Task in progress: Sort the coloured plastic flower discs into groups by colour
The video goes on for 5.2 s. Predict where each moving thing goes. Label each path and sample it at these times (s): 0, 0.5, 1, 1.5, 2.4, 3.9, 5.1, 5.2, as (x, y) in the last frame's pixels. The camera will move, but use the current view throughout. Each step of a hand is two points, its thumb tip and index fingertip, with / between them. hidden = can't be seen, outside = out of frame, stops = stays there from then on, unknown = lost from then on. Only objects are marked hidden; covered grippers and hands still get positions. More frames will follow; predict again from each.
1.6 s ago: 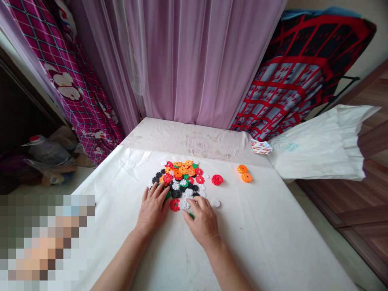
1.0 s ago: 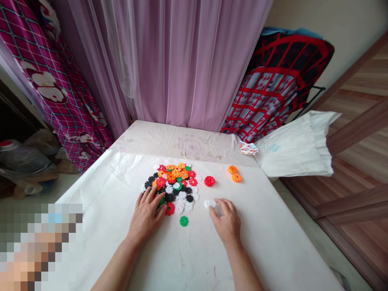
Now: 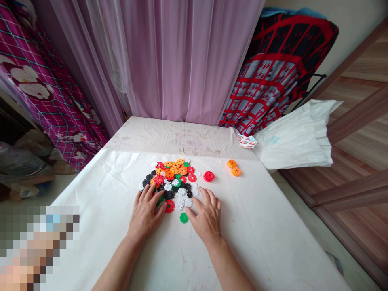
right hand: (188, 206)/(191, 201) (189, 200)/(192, 196) (191, 195)/(193, 192) (190, 194)/(186, 190) (206, 192)/(206, 189) (201, 201)/(198, 193) (210, 203)/(205, 199) (209, 202)/(205, 198)

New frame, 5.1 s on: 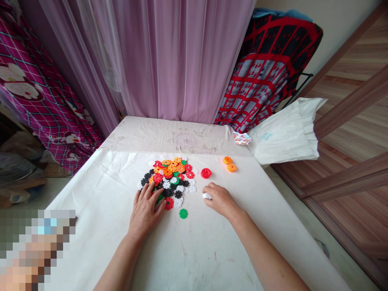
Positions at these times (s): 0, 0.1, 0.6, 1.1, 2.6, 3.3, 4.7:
right hand: (208, 198)/(203, 195) (207, 198)/(203, 194) (192, 192)/(193, 188) (212, 190)/(208, 185) (190, 192)/(182, 187) (210, 191)/(207, 185) (185, 193)/(183, 188)

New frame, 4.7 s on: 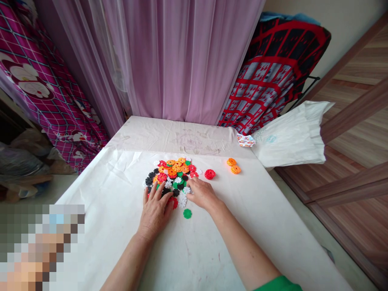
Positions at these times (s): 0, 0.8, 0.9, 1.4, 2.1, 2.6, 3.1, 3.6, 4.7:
stack of white flower discs: (211, 196) (211, 196) (211, 196) (211, 196) (211, 196) (212, 196) (214, 192) (218, 169) (212, 160)
left hand: (171, 201)/(173, 195) (170, 201)/(172, 195) (169, 200)/(172, 195) (164, 198)/(170, 192) stops
right hand: (189, 193)/(187, 188) (217, 199)/(215, 193) (217, 198)/(214, 190) (180, 205)/(184, 200) (218, 195)/(217, 191) (214, 201)/(213, 187) (215, 195)/(216, 184) (218, 172)/(220, 165) (213, 163)/(217, 157)

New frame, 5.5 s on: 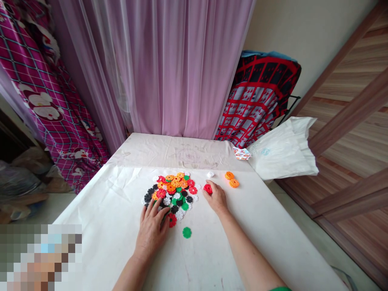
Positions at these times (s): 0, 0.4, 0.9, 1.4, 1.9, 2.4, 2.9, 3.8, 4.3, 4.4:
green flower disc: (187, 232) (187, 232) (187, 232) (187, 232) (187, 232) (187, 232) (187, 232) (186, 228) (203, 206) (204, 202)
stack of red flower discs: (208, 188) (209, 189) (219, 181) (219, 180) (220, 175) stops
left hand: (165, 217)/(169, 210) (165, 218)/(169, 210) (165, 218)/(169, 210) (165, 218)/(168, 210) (165, 218)/(168, 210) (164, 218)/(168, 210) (164, 218)/(168, 210) (165, 230)/(171, 217) (163, 237)/(168, 224) (161, 237)/(167, 223)
right hand: (204, 190)/(206, 181) (206, 191)/(210, 182) (216, 181)/(221, 177) (220, 191)/(217, 188) (222, 183)/(217, 181) (220, 182)/(217, 182) (219, 182)/(217, 179) (188, 231)/(186, 226) (203, 207)/(205, 205) (206, 203)/(207, 201)

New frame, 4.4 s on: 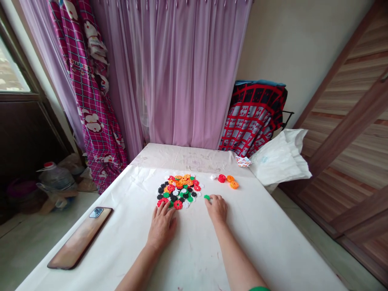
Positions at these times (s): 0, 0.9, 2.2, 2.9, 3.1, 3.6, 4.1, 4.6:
black flower disc: (194, 194) (194, 194) (194, 194) (196, 194) (193, 206) stops
left hand: (171, 218)/(176, 209) (167, 198)/(168, 192) stops
right hand: (208, 198)/(210, 197) (194, 197)/(193, 197) (210, 196)/(208, 192) (197, 196)/(195, 190) (195, 204)/(193, 202) (187, 197)/(189, 196) (191, 197)/(191, 194) (192, 208)/(191, 204)

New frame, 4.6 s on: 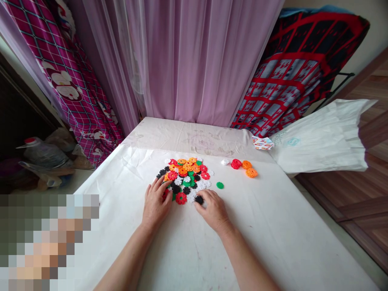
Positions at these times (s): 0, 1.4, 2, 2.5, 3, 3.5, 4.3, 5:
white flower disc: (207, 184) (207, 184) (209, 184) (224, 175) (227, 159) hidden hidden hidden
white flower disc: (211, 173) (211, 173) (211, 173) (211, 173) (211, 173) (211, 173) (215, 181) (201, 183)
right hand: (198, 201)/(196, 196) (214, 182)/(213, 179) (210, 185)/(209, 181) (223, 174)/(222, 173) (227, 161)/(226, 160) (217, 174)/(215, 172) (217, 182)/(214, 181) (204, 184)/(203, 180)

